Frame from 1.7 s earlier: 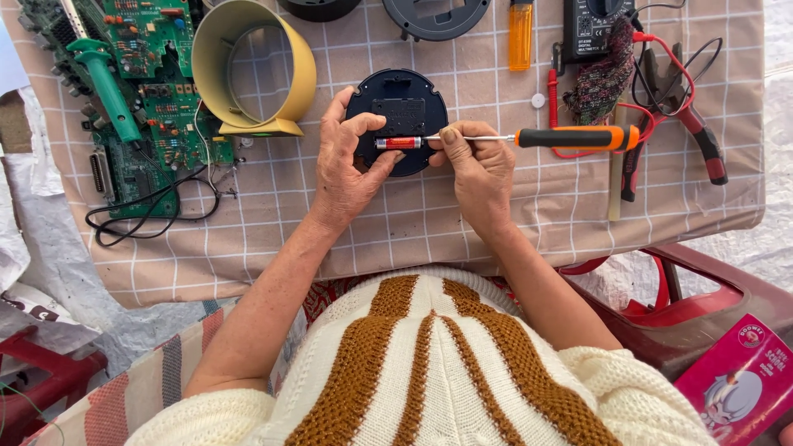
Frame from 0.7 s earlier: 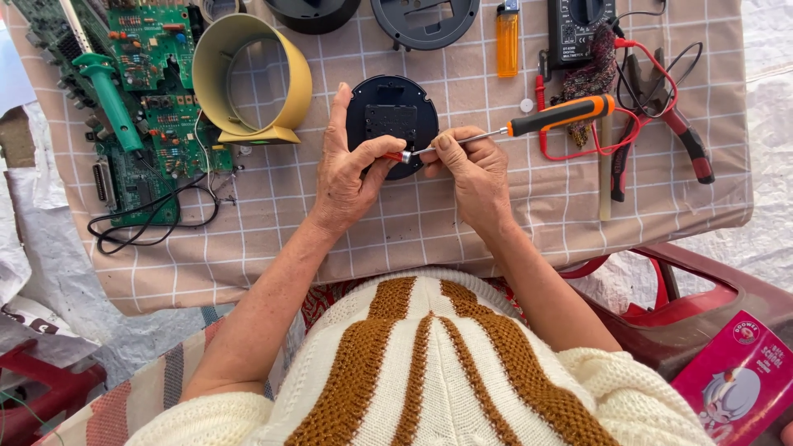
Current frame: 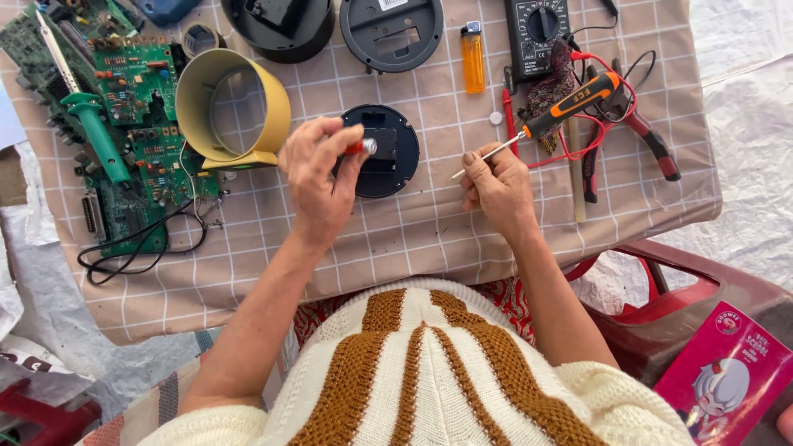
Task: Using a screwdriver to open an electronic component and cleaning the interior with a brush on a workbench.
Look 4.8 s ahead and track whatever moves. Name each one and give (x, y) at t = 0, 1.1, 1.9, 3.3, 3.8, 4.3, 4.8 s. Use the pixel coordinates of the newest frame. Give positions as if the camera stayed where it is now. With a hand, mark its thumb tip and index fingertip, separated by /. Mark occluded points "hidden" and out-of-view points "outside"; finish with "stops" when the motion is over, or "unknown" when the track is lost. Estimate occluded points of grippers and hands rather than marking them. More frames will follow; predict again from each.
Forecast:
round black clock mechanism plate: (375, 151) (375, 151) (390, 144) (371, 137) (376, 140) (361, 137) (361, 137)
red AA battery: (361, 147) (380, 76) stops
orange and black screwdriver: (537, 126) (532, 122) (520, 114) (484, 124) stops
dark purple-green scrubbing cloth: (548, 99) (548, 99) (548, 99) (557, 96) (587, 90) (465, 183) (410, 230)
left hand: (371, 151)/(362, 133) (336, 150)/(326, 135) (353, 155)/(349, 147) (347, 156)/(334, 124) (352, 165)/(326, 128) (434, 228)/(389, 141) (434, 218)/(424, 203)
right hand: (468, 151)/(466, 166) (460, 151)/(465, 161) (455, 152)/(464, 163) (570, 126)/(572, 119) (584, 106)/(591, 111) (490, 200)/(506, 176) (424, 250)/(434, 198)

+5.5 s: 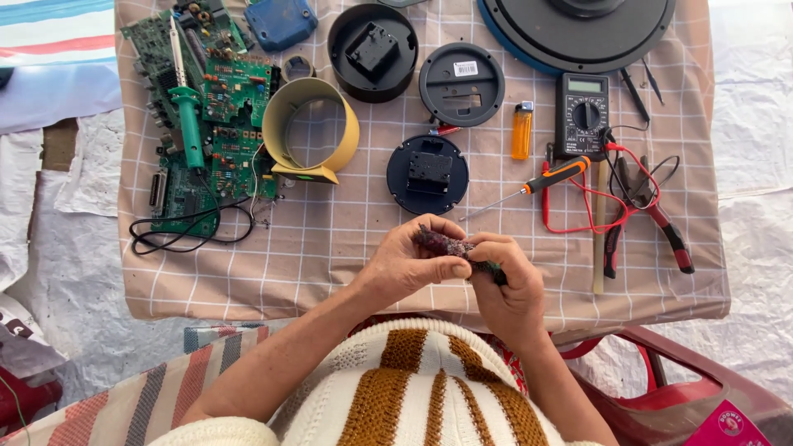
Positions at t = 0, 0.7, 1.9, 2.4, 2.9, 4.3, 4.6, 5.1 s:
round black clock mechanism plate: (428, 175) (428, 175) (448, 161) stops
dark purple-green scrubbing cloth: (456, 249) (476, 225) (455, 204) (485, 209) (478, 204) (458, 184) (450, 183) (459, 182)
left hand: (472, 266)/(462, 233) (389, 186)/(378, 163) (425, 176)/(425, 169) (423, 185)/(422, 179) (423, 188)/(423, 177) (433, 195)/(427, 182) stops
right hand: (471, 261)/(471, 257) (476, 235)/(480, 224) (459, 212)/(462, 198) (490, 214)/(493, 201) (478, 208)/(482, 197) (459, 194)/(456, 186) (447, 189)/(447, 183) (462, 195)/(458, 185)

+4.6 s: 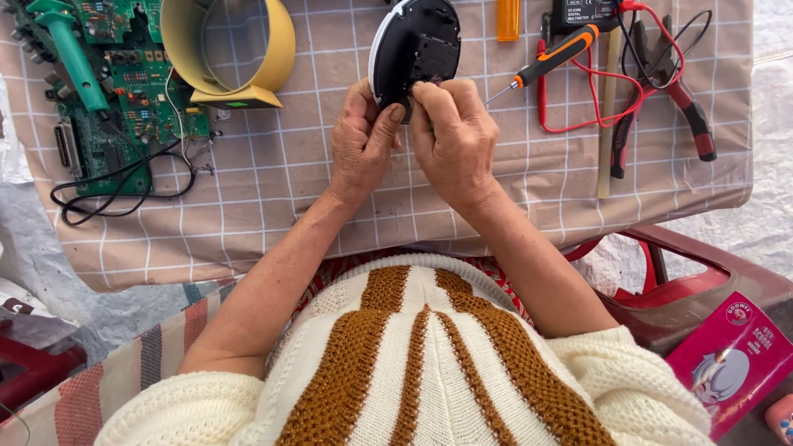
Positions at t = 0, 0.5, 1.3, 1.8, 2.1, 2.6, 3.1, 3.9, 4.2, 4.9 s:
dark purple-green scrubbing cloth: (423, 89) (435, 86) (471, 64) (442, 49) (494, 44) (481, 62) (451, 97) (418, 96) (458, 94) hidden
left hand: (399, 105)/(393, 90) (400, 107)/(392, 90) (397, 102)/(392, 90) (395, 101)/(389, 89) (393, 99)/(389, 87) (394, 96)/(394, 88) (387, 92)/(389, 86) (392, 97)/(389, 93) (395, 97)/(392, 94) (397, 110)/(393, 93)
right hand: (419, 97)/(417, 89) (439, 102)/(433, 89) (465, 64)/(468, 46) (452, 58)/(446, 42) (498, 53)/(498, 32) (471, 66)/(466, 48) (447, 101)/(442, 88) (421, 115)/(411, 106) (461, 107)/(458, 94) (397, 95)/(394, 74)

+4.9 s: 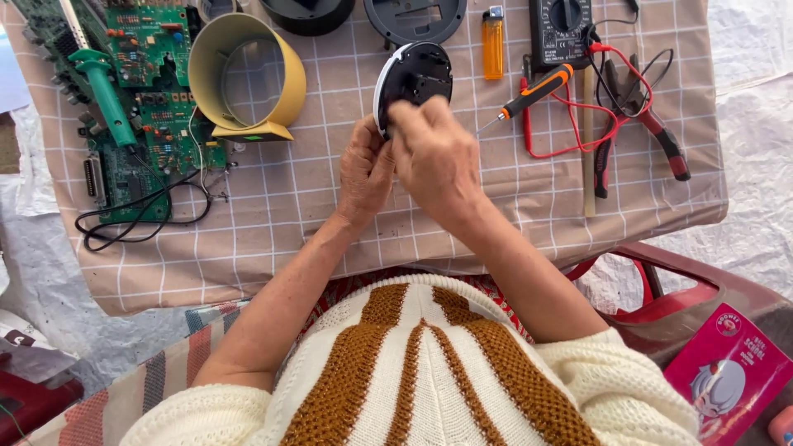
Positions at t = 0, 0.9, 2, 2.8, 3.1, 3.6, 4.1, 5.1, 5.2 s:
dark purple-green scrubbing cloth: hidden (428, 74) (444, 84) (449, 71) (480, 77) (461, 92) (414, 125) stops
left hand: (396, 140)/(393, 125) (399, 140)/(394, 126) (395, 136)/(392, 122) (395, 134)/(390, 122) (384, 126)/(383, 118) (386, 127)/(385, 124) (387, 127)/(384, 122) stops
right hand: (396, 126)/(393, 109) (440, 92)/(432, 72) (446, 105)/(441, 92) (453, 96)/(448, 83) (483, 85)/(480, 71) (464, 100)/(461, 87) (420, 149)/(412, 133) (426, 128)/(420, 117) (420, 126)/(414, 115)

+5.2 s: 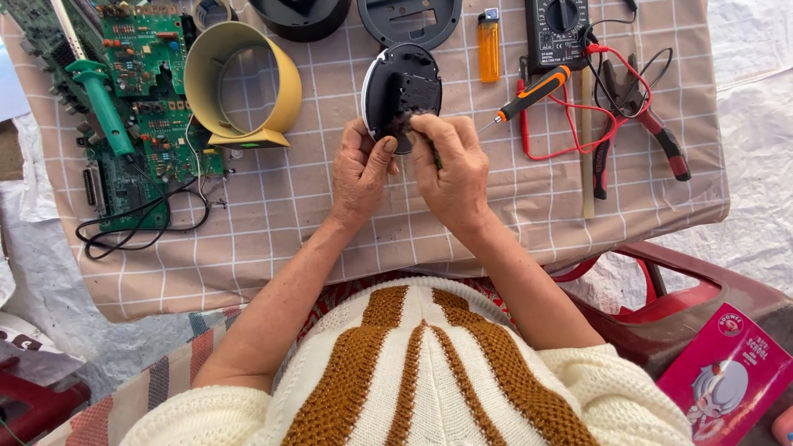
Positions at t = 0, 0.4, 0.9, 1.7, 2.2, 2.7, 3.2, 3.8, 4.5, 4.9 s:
dark purple-green scrubbing cloth: (413, 128) (414, 123) (418, 125) (441, 129) (440, 136) (431, 140) (402, 136) (441, 118) (481, 101) (467, 121)
left hand: (389, 137)/(385, 126) (389, 137)/(386, 124) (381, 133)/(383, 125) stops
right hand: (418, 132)/(411, 122) (419, 139)/(413, 129) (418, 146)/(408, 135) (444, 135)/(435, 123) (434, 135)/(426, 122) (428, 140)/(421, 126) (407, 147)/(398, 134) (435, 126)/(434, 108) (488, 132)/(478, 134) (454, 137)/(469, 101)

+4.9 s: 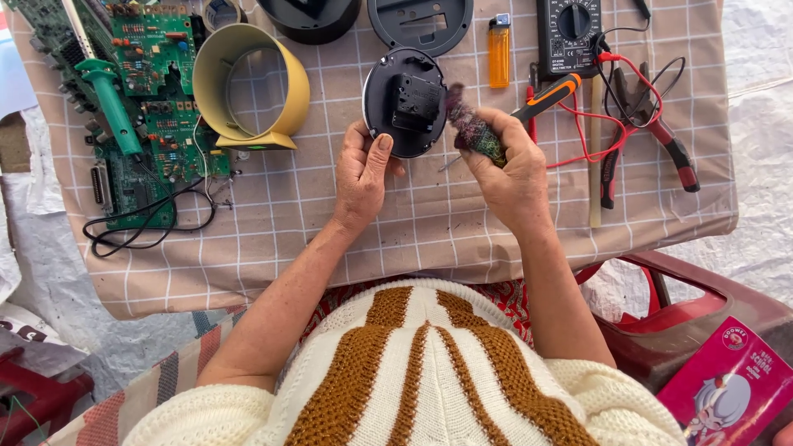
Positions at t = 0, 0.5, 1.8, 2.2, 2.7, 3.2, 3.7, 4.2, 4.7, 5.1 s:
dark purple-green scrubbing cloth: (475, 129) (514, 125) (507, 142) (505, 140) (499, 149) (479, 114) (461, 123) (473, 115) (486, 97) (486, 93)
right hand: (462, 145)/(477, 109) (498, 146)/(514, 150) (494, 147)/(499, 159) (491, 152)/(498, 151) (489, 150)/(495, 142) (466, 116)/(478, 86) (449, 130)/(449, 110) (456, 119)/(457, 99) (470, 101)/(472, 80) (474, 97)/(473, 77)

